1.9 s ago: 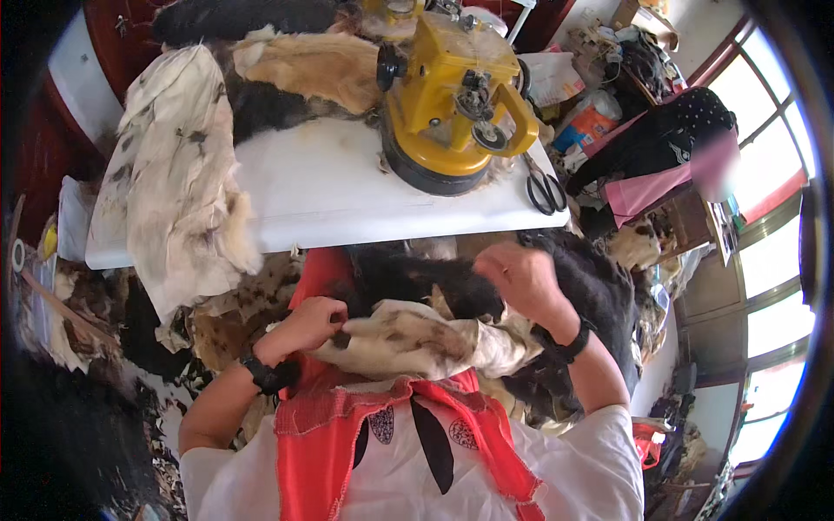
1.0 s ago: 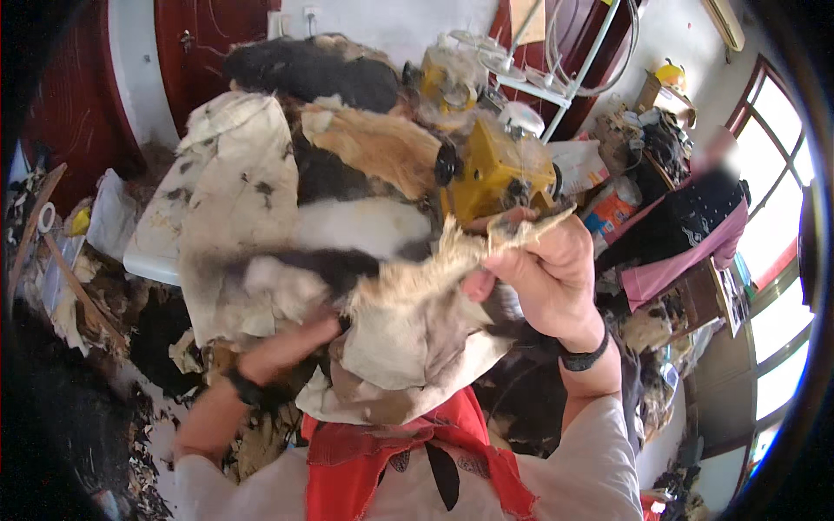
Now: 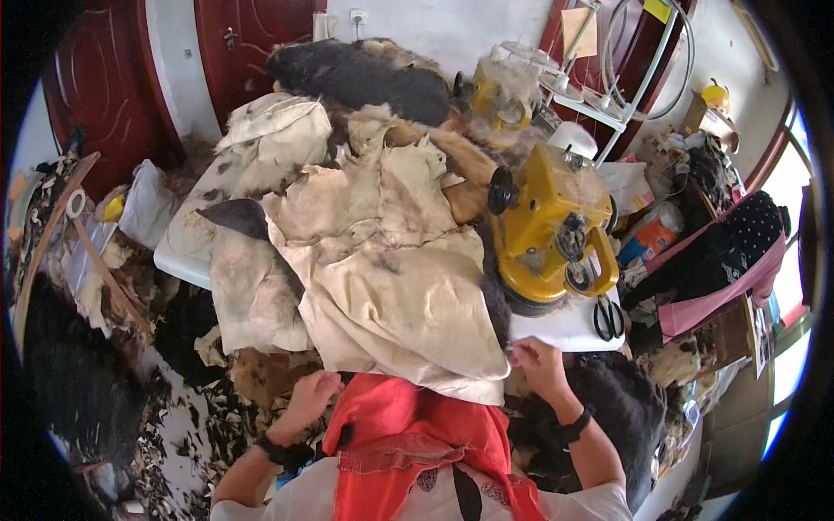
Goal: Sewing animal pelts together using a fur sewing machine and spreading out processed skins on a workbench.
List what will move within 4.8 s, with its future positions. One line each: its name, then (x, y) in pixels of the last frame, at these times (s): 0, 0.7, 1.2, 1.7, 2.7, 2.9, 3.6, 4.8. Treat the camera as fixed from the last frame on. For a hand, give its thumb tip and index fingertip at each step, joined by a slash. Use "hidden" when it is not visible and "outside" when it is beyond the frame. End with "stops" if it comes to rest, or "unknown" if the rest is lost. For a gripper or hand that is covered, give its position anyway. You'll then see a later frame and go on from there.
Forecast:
large cream pelt with dark fur: (388, 267) (398, 287) (377, 245) (358, 247) (374, 262) (370, 269) (368, 282) (452, 362)
left hand: (334, 375)/(337, 376) (319, 339)/(318, 320) (194, 146)/(200, 137) (284, 257)/(277, 257) (319, 331)/(323, 325) (254, 308)/(256, 292) (216, 314)/(217, 300) (314, 276)/(301, 281)
right hand: (513, 353)/(512, 341) (544, 320)/(539, 305) (508, 203)/(522, 160) (432, 289)/(440, 290) (501, 318)/(494, 312) (541, 323)/(533, 319) (581, 336)/(576, 328) (584, 375)/(587, 362)

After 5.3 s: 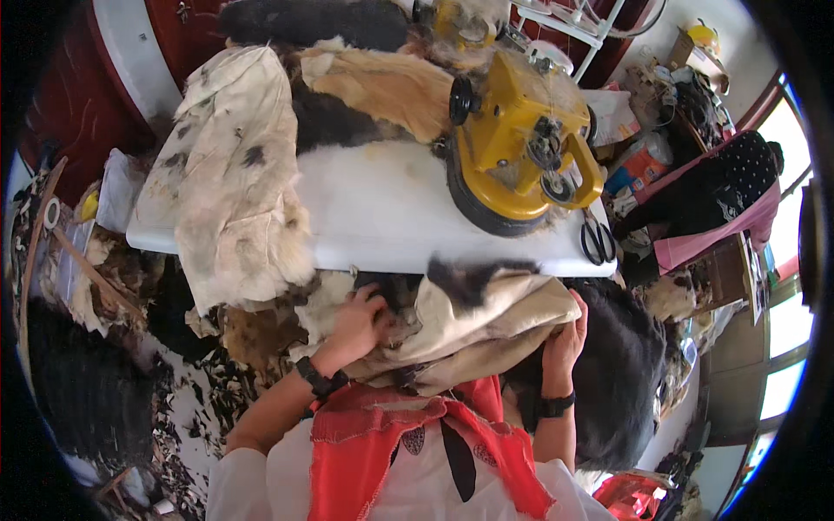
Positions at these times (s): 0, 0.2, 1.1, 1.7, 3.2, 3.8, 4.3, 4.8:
large cream pelt with dark fur: (450, 326) (431, 326) (357, 175) (336, 194) (343, 204) (361, 203) (365, 206) (358, 204)
left hand: (384, 310)/(379, 300) (288, 310)/(288, 301) (266, 92)/(262, 87) (235, 231)/(222, 229) (267, 236)/(253, 190) (346, 194)/(328, 158) (331, 234)/(321, 192) (334, 255)/(325, 198)
right hand: (572, 309)/(571, 295) (570, 308)/(569, 294) (493, 339)/(489, 300) (452, 327)/(461, 287) (487, 264)/(498, 271) (505, 263)/(506, 271) (507, 341)/(529, 316) (520, 256)/(549, 228)

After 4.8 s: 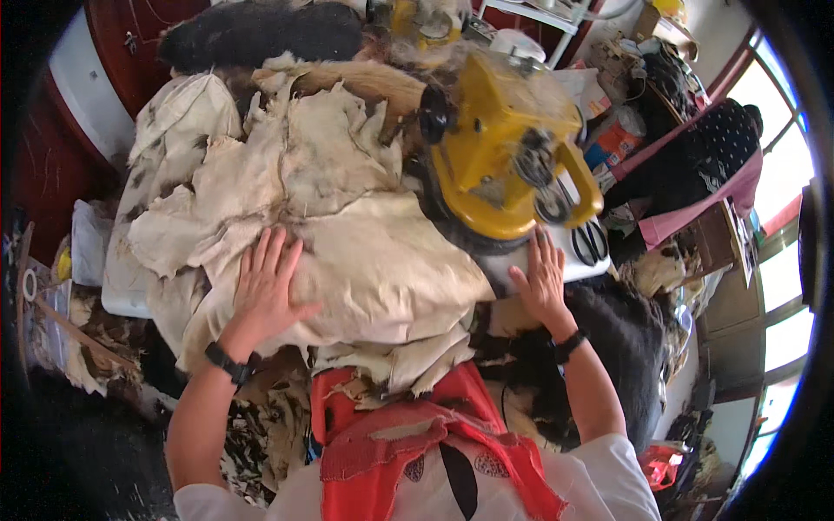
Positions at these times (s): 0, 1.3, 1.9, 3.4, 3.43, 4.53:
large cream pelt with dark fur: (332, 241) (347, 222) (321, 228) (312, 216) (309, 212) (316, 244)
black-handled scissors: (588, 241) (597, 237) (577, 246) (390, 236) (389, 230) (581, 258)
left hand: (316, 300)/(297, 239) (337, 165)/(331, 164) (317, 201)/(321, 187) (306, 206)/(305, 201) (305, 205)/(304, 200) (242, 277)/(232, 238)
right hand: (512, 268)/(539, 233) (572, 246)/(588, 229) (586, 265)/(592, 241) (368, 214)/(379, 249) (372, 203)/(377, 245) (567, 281)/(584, 283)

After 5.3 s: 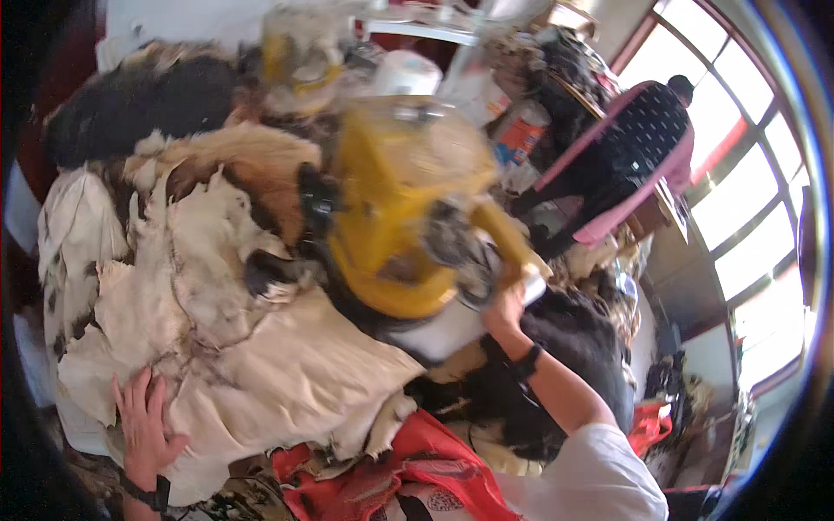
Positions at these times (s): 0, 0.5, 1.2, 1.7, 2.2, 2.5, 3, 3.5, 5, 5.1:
large cream pelt with dark fur: (241, 352) (241, 352) (241, 352) (256, 362) (261, 397) (234, 399) (173, 491) hidden hidden hidden
left hand: (183, 435)/(153, 382) (198, 471)/(172, 421) (192, 454)/(170, 399) (203, 433)/(182, 414) (133, 497)/(145, 456) outside/(207, 515) unknown
right hand: (487, 280)/(509, 259) (471, 291)/(496, 271) (494, 316)/(536, 305) (338, 415)/(334, 409) (368, 415)/(356, 417) (291, 433)/(303, 438) unknown

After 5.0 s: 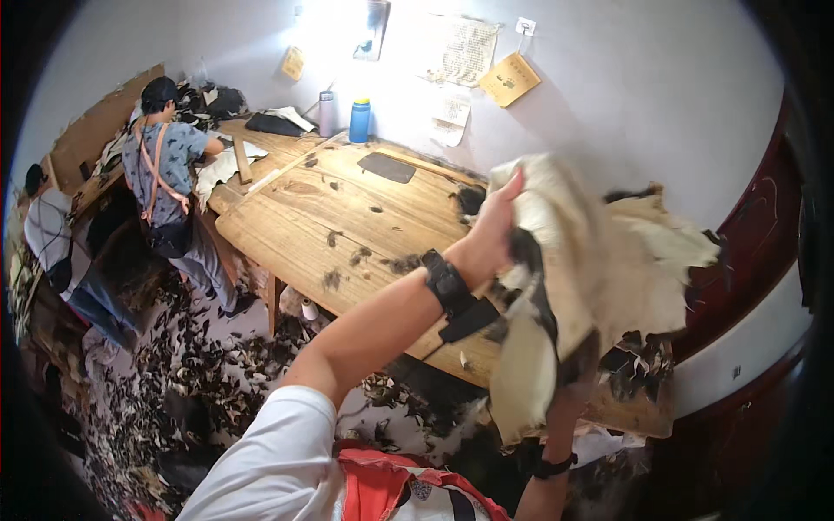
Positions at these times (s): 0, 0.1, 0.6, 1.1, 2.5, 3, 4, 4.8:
large cream pelt with dark fur: (580, 280) (547, 283) (374, 258) (303, 290) (417, 307) (396, 307) (397, 268) (377, 261)
small black, white and tan pelt piece: hidden hidden (541, 248) (541, 248) (553, 268) (624, 222) (614, 247) (614, 247)
left hand: (516, 167)/(555, 188) (478, 197)/(500, 209) (269, 239)/(283, 239) (193, 281)/(200, 275) (323, 239)/(318, 212) (300, 202)/(300, 188) (327, 249)/(330, 218) (256, 180)/(252, 170)
right hand: (552, 363)/(594, 336) (536, 388)/(569, 365) (492, 389)/(518, 367) (386, 305)/(373, 289) (544, 282)/(550, 275) (639, 198)/(636, 201) (452, 301)/(465, 281) (401, 355)/(391, 343)

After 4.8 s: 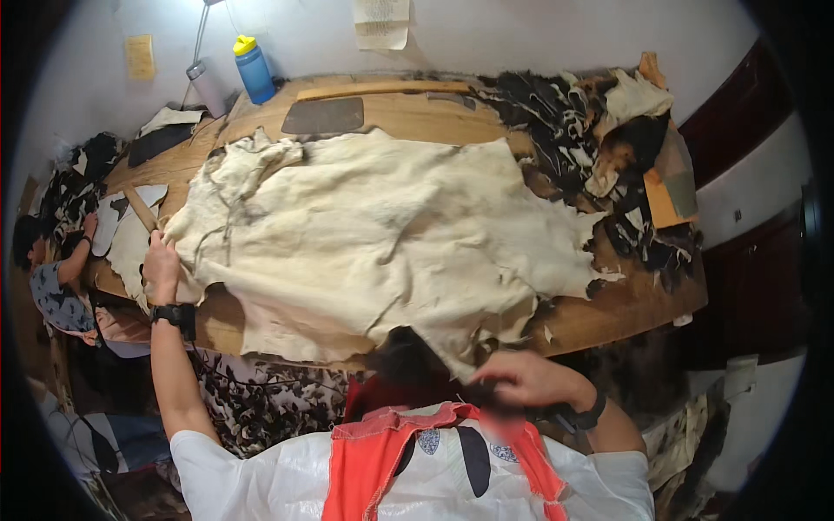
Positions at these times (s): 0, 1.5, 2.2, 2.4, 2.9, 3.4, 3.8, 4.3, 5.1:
large cream pelt with dark fur: (371, 247) (407, 257) (394, 272) (363, 279) (400, 259) (403, 261) (407, 263) (416, 269) (405, 274)
left hand: (174, 245)/(162, 236) (409, 333)/(414, 289) (433, 301)/(435, 271) (441, 317)/(449, 297) (402, 227)/(398, 183) (329, 249)/(327, 214) (311, 244)/(303, 207) (459, 289)/(455, 256) (545, 353)/(561, 324)
right hand: (499, 391)/(479, 383) (547, 308)/(541, 294) (486, 207)/(493, 199) (501, 281)/(497, 279) (464, 289)/(449, 237) (498, 323)/(497, 271) (538, 290)/(541, 250) (569, 285)/(570, 269) (532, 208)/(534, 211)

